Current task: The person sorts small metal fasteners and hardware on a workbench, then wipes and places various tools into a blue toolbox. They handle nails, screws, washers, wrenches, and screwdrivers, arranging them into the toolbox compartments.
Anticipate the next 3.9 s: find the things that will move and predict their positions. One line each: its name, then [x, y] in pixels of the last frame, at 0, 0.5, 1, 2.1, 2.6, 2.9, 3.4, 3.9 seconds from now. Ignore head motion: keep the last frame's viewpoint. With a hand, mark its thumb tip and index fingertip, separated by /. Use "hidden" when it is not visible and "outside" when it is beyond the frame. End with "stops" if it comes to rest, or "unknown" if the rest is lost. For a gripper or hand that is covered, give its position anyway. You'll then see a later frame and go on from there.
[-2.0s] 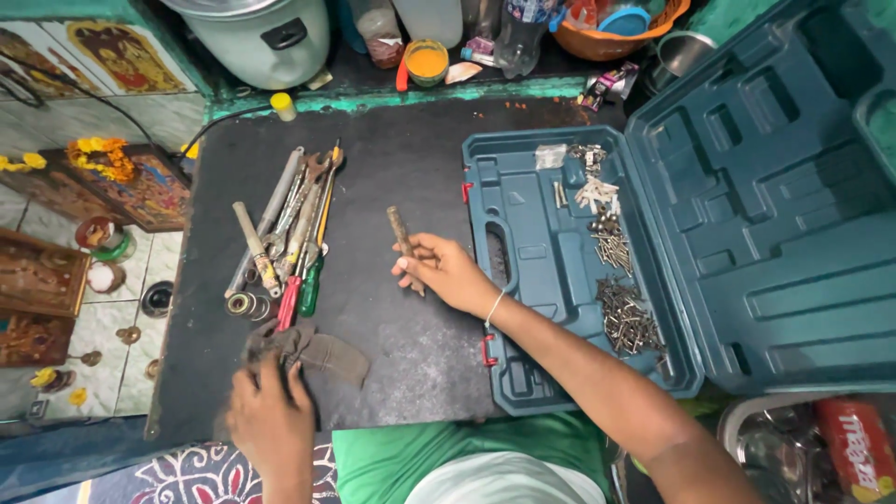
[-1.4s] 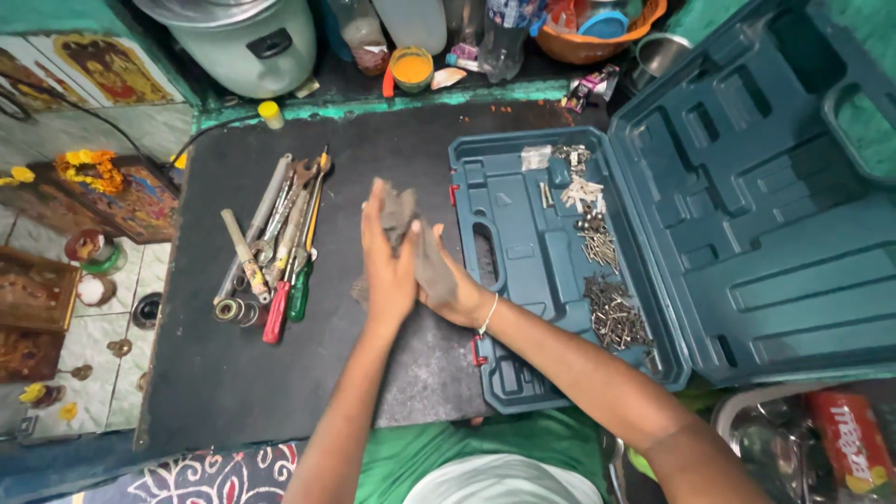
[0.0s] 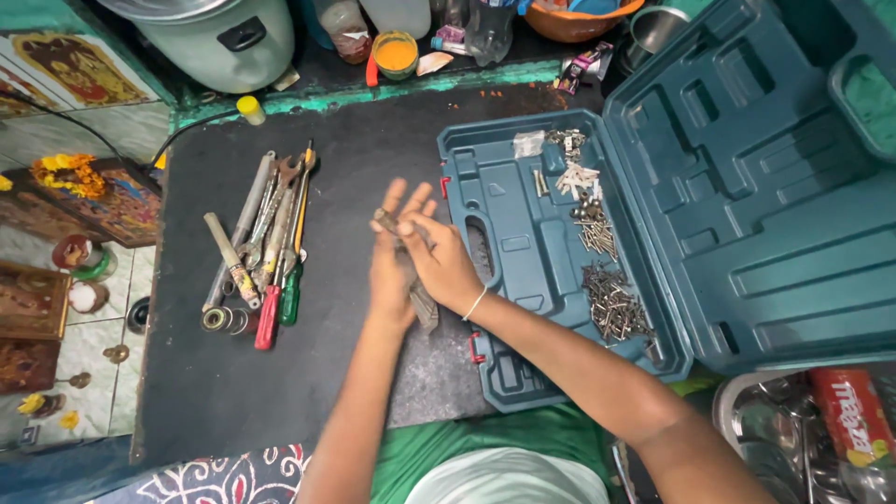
grey-brown cleaning rag: [419, 291] [404, 234] [418, 247] [374, 249] [375, 252] [376, 254] [397, 237] [400, 251]
short rusty chisel: [392, 227] [414, 209] [451, 194] [499, 169] [505, 228] [503, 249] stops
left hand: [374, 224]/[402, 188] [422, 230]/[410, 207] [419, 242]/[407, 217] [360, 227]/[366, 220] [362, 228]/[368, 220] [365, 230]/[372, 226] [345, 248]/[377, 205] [304, 256]/[278, 251]
right hand: [402, 229]/[398, 226] [424, 214]/[417, 189] [475, 172]/[470, 152] [502, 194]/[510, 158] [505, 244]/[513, 211] [510, 209]/[516, 206] [397, 262]/[394, 202] [412, 262]/[396, 226]

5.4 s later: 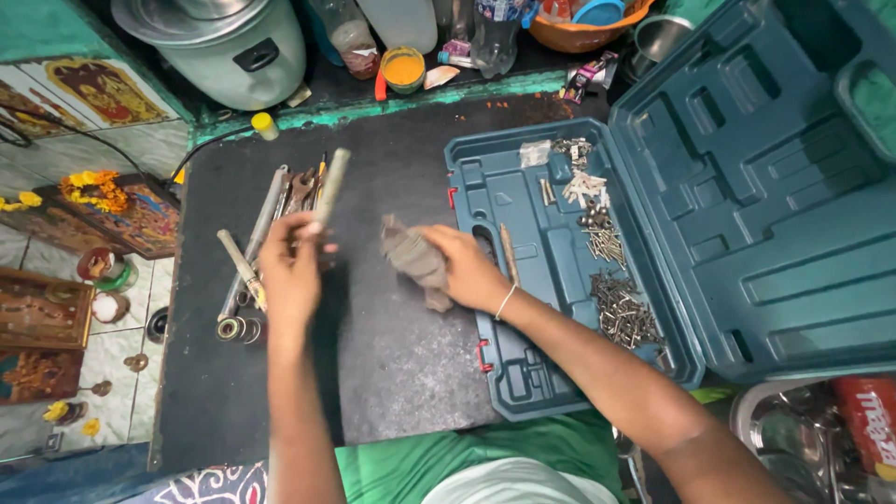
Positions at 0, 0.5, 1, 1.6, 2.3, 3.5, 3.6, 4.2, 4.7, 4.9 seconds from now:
grey-brown cleaning rag: [416, 260] [438, 226] [452, 201] [428, 226] [400, 246] [478, 171] [478, 171] [437, 186] [377, 339] [377, 348]
dirty translucent glue stick: [329, 196] [424, 201] [454, 246] [425, 242] hidden [466, 237] [464, 234] [389, 186] [503, 236] [509, 250]
left hand: [316, 229]/[317, 219] [421, 246]/[412, 222] [447, 274]/[441, 248] [422, 270]/[409, 273] [368, 205]/[376, 201] [458, 258]/[460, 246] [452, 256]/[455, 244] [397, 232]/[404, 228] [454, 222]/[465, 208] [480, 214]/[508, 204]
right hand: [417, 271]/[408, 233] [469, 201]/[425, 205] [474, 186]/[462, 175] [421, 242]/[421, 219] [404, 262]/[401, 221] [476, 206]/[504, 175] [476, 204]/[499, 172] [456, 201]/[455, 210] [400, 356]/[388, 332] [397, 360]/[389, 336]

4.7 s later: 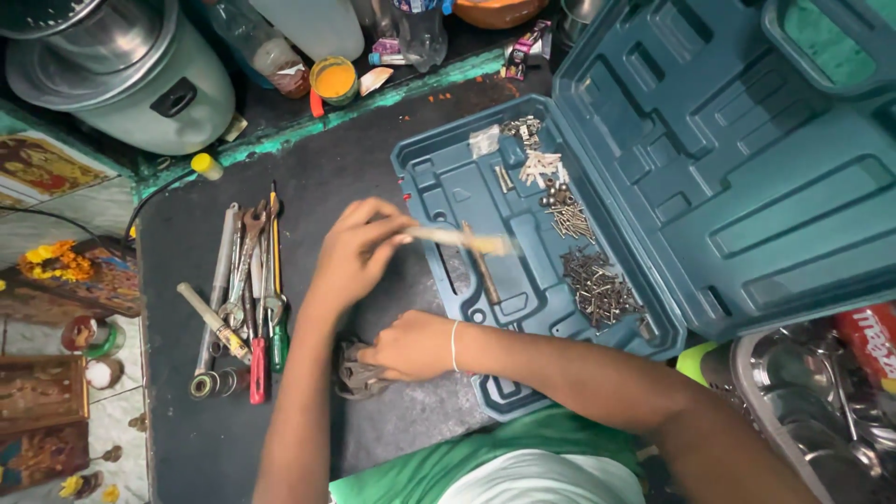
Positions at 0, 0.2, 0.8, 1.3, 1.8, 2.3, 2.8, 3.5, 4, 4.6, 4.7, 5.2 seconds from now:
grey-brown cleaning rag: [358, 370] [361, 379] [368, 375] [343, 362] [340, 364] [340, 364] [342, 362] [372, 246] [379, 257] [389, 215] [396, 227] [338, 257]
dirty translucent glue stick: [456, 238] [471, 248] [478, 256] stops
glue stick with yellow label: [214, 322] [214, 322] [214, 322] [214, 322] [214, 322] [217, 323] [220, 325] [331, 226] [409, 249] [417, 257] [420, 279] [350, 257]
left hand: [400, 238]/[407, 221] [427, 222]/[451, 205] [425, 213]/[455, 204] [279, 285]/[253, 290] [276, 288]/[242, 280] [197, 274]/[186, 271] [213, 286]/[196, 299] [321, 283]/[310, 278] [410, 311]/[397, 300] [399, 309]/[417, 305] [411, 313]/[426, 306] [364, 313]/[381, 309]
right hand: [385, 380]/[369, 359] [382, 385]/[371, 363] [378, 379]/[372, 362] [381, 379]/[363, 359] [377, 383]/[364, 361] [380, 381]/[363, 359] [380, 379]/[364, 356] [382, 261]/[382, 221] [376, 255]/[377, 250] [429, 188]/[388, 197] [427, 186]/[385, 215] [390, 228]/[352, 250]

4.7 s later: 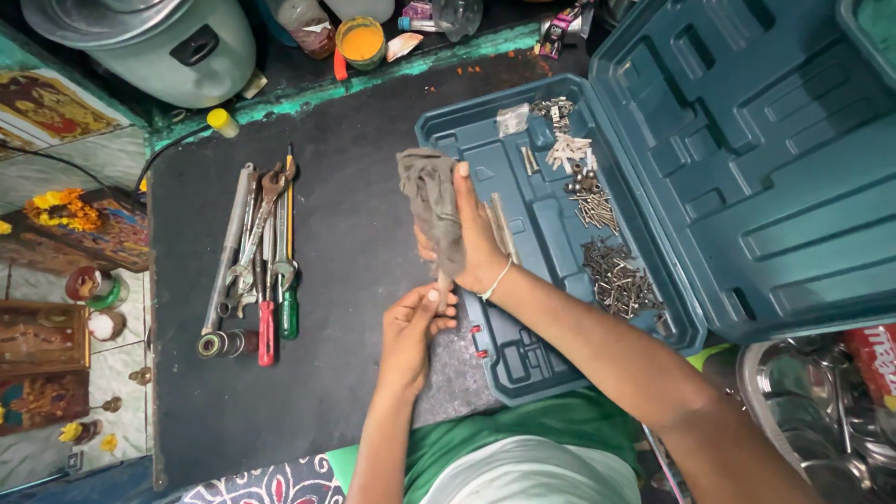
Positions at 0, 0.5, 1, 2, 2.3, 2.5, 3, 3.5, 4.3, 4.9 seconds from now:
grey-brown cleaning rag: [431, 203] [368, 228] [360, 267] [312, 327] [314, 328] [356, 346] [345, 344] [345, 343] [348, 345] [390, 238]
glue stick with yellow label: [445, 259] [378, 229] [396, 226] [516, 242] [522, 248] stops
white glue stick: hidden hidden hidden hidden hidden hidden hidden [272, 201] [286, 208] [354, 238]
red-handled screwdriver: [269, 267] [269, 267] [269, 267] [269, 267] [269, 267] [269, 267] [269, 267] [279, 264] [325, 256] [320, 254]
rusty open-ended wrench: [256, 230] [256, 230] [256, 230] [256, 230] [256, 230] [256, 230] [269, 228] [274, 235] [345, 240] [345, 240]
left hand: [434, 292]/[449, 287] [387, 287]/[405, 285] [409, 293]/[402, 282] [501, 200]/[520, 196] [479, 193]/[502, 185] [371, 183]/[366, 167] [299, 239]/[257, 234] [289, 231]/[263, 226] [287, 226]/[273, 224] [359, 257]/[354, 239]
right hand: [469, 165]/[420, 190] [425, 204]/[382, 222] [384, 256]/[374, 269] [385, 354]/[379, 342] [383, 354]/[382, 344] [376, 358]/[379, 334] [370, 359]/[373, 334] [371, 356]/[373, 330] [370, 358]/[371, 329] [425, 221]/[388, 227]

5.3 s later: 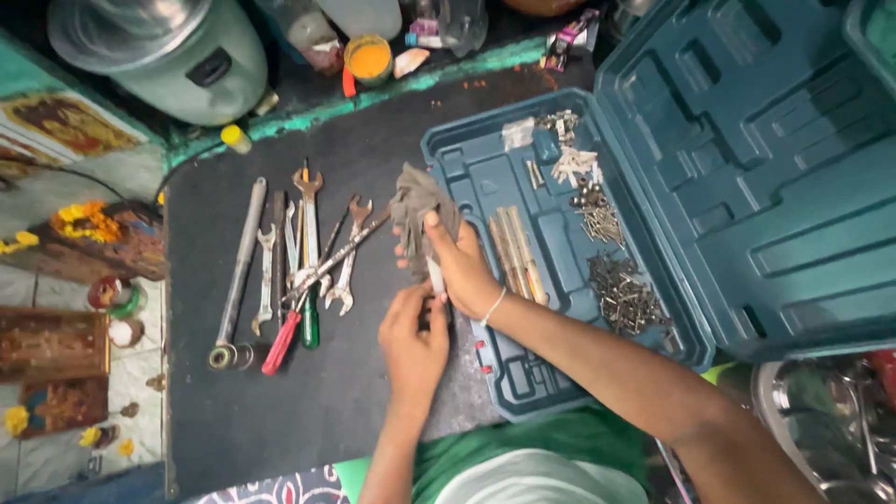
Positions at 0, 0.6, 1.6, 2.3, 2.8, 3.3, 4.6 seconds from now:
grey-brown cleaning rag: [417, 213] [402, 240] [398, 276] [381, 376] hidden hidden [387, 375]
white glue stick: [434, 270] [386, 253] [371, 274] [353, 249] [546, 239] [553, 256] [541, 263]
left hand: [436, 301]/[431, 285] [396, 275]/[383, 280] [368, 267]/[370, 252] [326, 230]/[319, 207] [539, 211]/[533, 187] [527, 218]/[534, 207] [342, 280]/[309, 263]
right hand: [428, 222]/[406, 222] [404, 243]/[385, 242] [377, 310]/[367, 271] [409, 384]/[376, 359] [397, 377]/[373, 364] [404, 378]/[389, 368] [415, 378]/[387, 358]

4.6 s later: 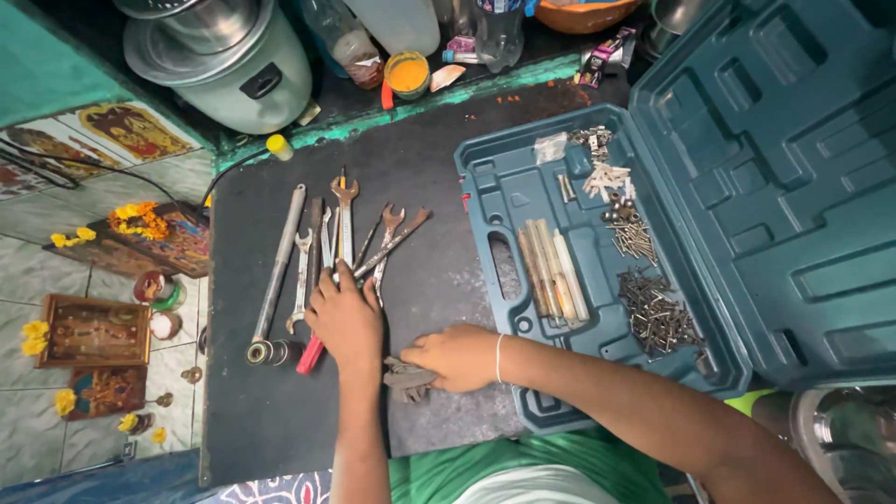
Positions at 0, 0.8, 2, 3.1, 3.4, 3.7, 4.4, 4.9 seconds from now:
grey-brown cleaning rag: [407, 378] [409, 379] [432, 244] [422, 271] [431, 261] [408, 283] [419, 364] [474, 369]
long grey metal rod: [280, 262] [282, 261] [416, 237] [424, 305] [439, 317] [384, 281] [351, 238] [519, 230]
left hand: [369, 280]/[337, 261] [280, 264]/[278, 265] [423, 249]/[416, 235] [375, 226]/[377, 205] [401, 239]/[410, 231] [309, 226]/[316, 213] [240, 174]/[245, 149] [497, 121]/[501, 114]
right hand: [435, 383]/[409, 361] [440, 383]/[409, 361] [415, 290]/[438, 212] [402, 299]/[407, 263] [409, 278]/[413, 251] [394, 316]/[397, 279] [413, 394]/[410, 381] [435, 390]/[438, 385]

